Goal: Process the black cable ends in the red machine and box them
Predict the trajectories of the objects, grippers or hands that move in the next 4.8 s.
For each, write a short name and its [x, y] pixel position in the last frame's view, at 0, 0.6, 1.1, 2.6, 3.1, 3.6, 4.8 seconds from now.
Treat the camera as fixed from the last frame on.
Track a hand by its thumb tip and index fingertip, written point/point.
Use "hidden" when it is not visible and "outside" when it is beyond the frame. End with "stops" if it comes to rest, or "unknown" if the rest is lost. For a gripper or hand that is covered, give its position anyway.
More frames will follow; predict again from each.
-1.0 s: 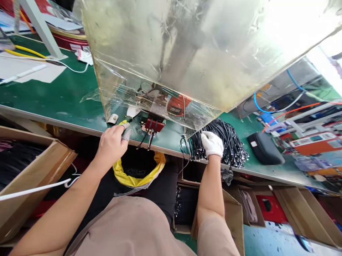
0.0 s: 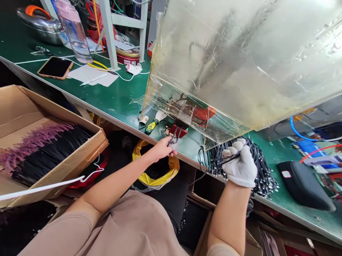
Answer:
bunch of black cables with pink wire ends: [174, 138] [174, 140] [123, 141] [149, 166] [154, 175] [140, 169] [140, 133]
pair of black cables: [235, 156] [231, 145] [173, 152] [173, 139] stops
left hand: [178, 146]/[176, 147] [172, 152]/[168, 165] [126, 156]/[106, 188] [144, 185]/[136, 200] [143, 194]/[144, 200] [140, 188]/[132, 206] [163, 148]/[158, 142]
right hand: [246, 144]/[244, 143] [210, 159]/[210, 154] [169, 155]/[167, 153] [166, 153]/[153, 160] [162, 153]/[160, 156] unknown

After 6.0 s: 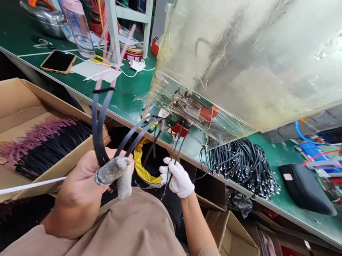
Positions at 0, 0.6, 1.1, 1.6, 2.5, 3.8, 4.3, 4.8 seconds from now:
bunch of black cables with pink wire ends: [100, 128] [113, 125] [118, 129] [103, 133] [146, 170] [136, 136] [151, 125] [174, 129]
pair of black cables: [134, 135] [133, 130] [141, 134] [132, 137] hidden hidden hidden hidden
pair of black cables: [175, 155] [170, 153] [173, 147] [176, 144] [175, 138] stops
left hand: [121, 172]/[123, 190] [138, 153]/[135, 166] [137, 156]/[137, 171] [126, 156]/[125, 180] [152, 183]/[140, 203] [157, 153]/[153, 144] [171, 138]/[162, 138] [186, 145]/[178, 148]
right hand: [171, 163]/[166, 160] [168, 154]/[164, 154] [176, 131]/[174, 131] [178, 127]/[177, 125] [162, 150]/[159, 151] [232, 150]/[234, 150] [245, 139]/[245, 141] [262, 149]/[255, 148]

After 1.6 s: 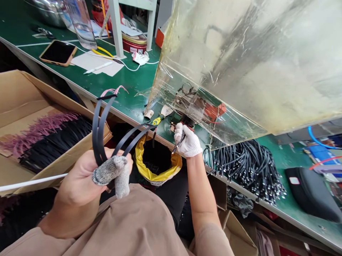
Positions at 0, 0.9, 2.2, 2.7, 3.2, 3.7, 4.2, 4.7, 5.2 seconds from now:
bunch of black cables with pink wire ends: [99, 133] [147, 169] [137, 135] [153, 123] [177, 128] [167, 131] [95, 119] [101, 121] [98, 126]
pair of black cables: [178, 143] [178, 137] [178, 137] [178, 137] [179, 135] [179, 133] [138, 135] [138, 129] [138, 132]
pair of black cables: hidden hidden hidden hidden [252, 165] [222, 168] [178, 150] [178, 144] [179, 142]
left hand: [125, 159]/[124, 184] [152, 183]/[140, 202] [159, 154]/[155, 144] [174, 138]/[165, 137] [189, 145]/[180, 148] [179, 151]/[173, 163] [143, 151]/[139, 167] [143, 145]/[139, 162] [137, 159]/[135, 171]
right hand: [181, 125]/[180, 123] [164, 148]/[160, 149] [236, 152]/[238, 151] [252, 141]/[252, 143] [271, 152]/[263, 150] [228, 162]/[231, 158] [175, 155]/[171, 155] [181, 127]/[181, 126] [182, 125]/[182, 124]

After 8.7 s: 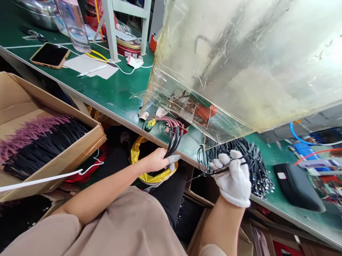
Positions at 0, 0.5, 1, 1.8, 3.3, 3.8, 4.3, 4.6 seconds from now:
bunch of black cables with pink wire ends: [173, 138] [152, 134] [109, 125] [116, 131] [125, 134] [142, 130] [159, 118] [174, 130]
pair of black cables: hidden hidden [140, 135] [146, 140] hidden hidden hidden hidden
pair of black cables: [222, 169] [172, 151] [173, 145] [175, 142] [174, 139] [174, 139] [174, 139] hidden
pair of black cables: hidden hidden hidden hidden hidden hidden [248, 158] [238, 166]
right hand: [234, 158]/[234, 153] [167, 163]/[164, 160] [175, 127]/[175, 127] [179, 126]/[175, 123] [227, 152]/[227, 152] [213, 147]/[216, 149] [259, 138]/[256, 146] [249, 153]/[247, 147]

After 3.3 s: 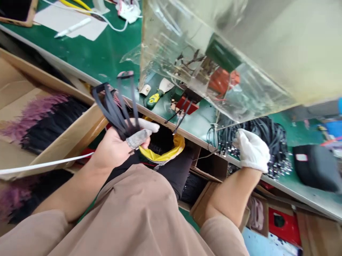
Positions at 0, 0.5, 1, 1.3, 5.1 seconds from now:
bunch of black cables with pink wire ends: [116, 111] [136, 104] [161, 91] [180, 106] [129, 109]
pair of black cables: hidden hidden [276, 140] [260, 150] [184, 114]
left hand: [148, 133]/[153, 125] [168, 127]/[160, 131] [189, 112]/[177, 113] [192, 127]/[180, 134] [170, 132]/[166, 130]
right hand: [243, 133]/[242, 132] [225, 127]/[228, 129] [297, 114]/[288, 125] [279, 134]/[275, 126] unknown

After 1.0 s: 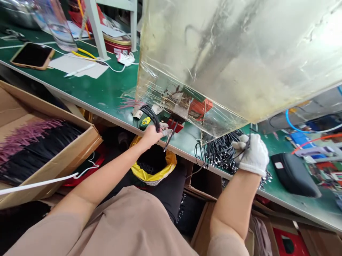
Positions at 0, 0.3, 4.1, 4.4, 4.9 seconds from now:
bunch of black cables with pink wire ends: [152, 116] [168, 127] [127, 132] [140, 124] [168, 118]
pair of black cables: [243, 150] [233, 159] [169, 134] hidden hidden
left hand: [176, 131]/[166, 133] [179, 143]/[170, 151] [159, 148]/[156, 147] [168, 137]/[160, 144] [178, 140]/[172, 137]
right hand: [253, 130]/[251, 138] [244, 145]/[242, 139] unknown

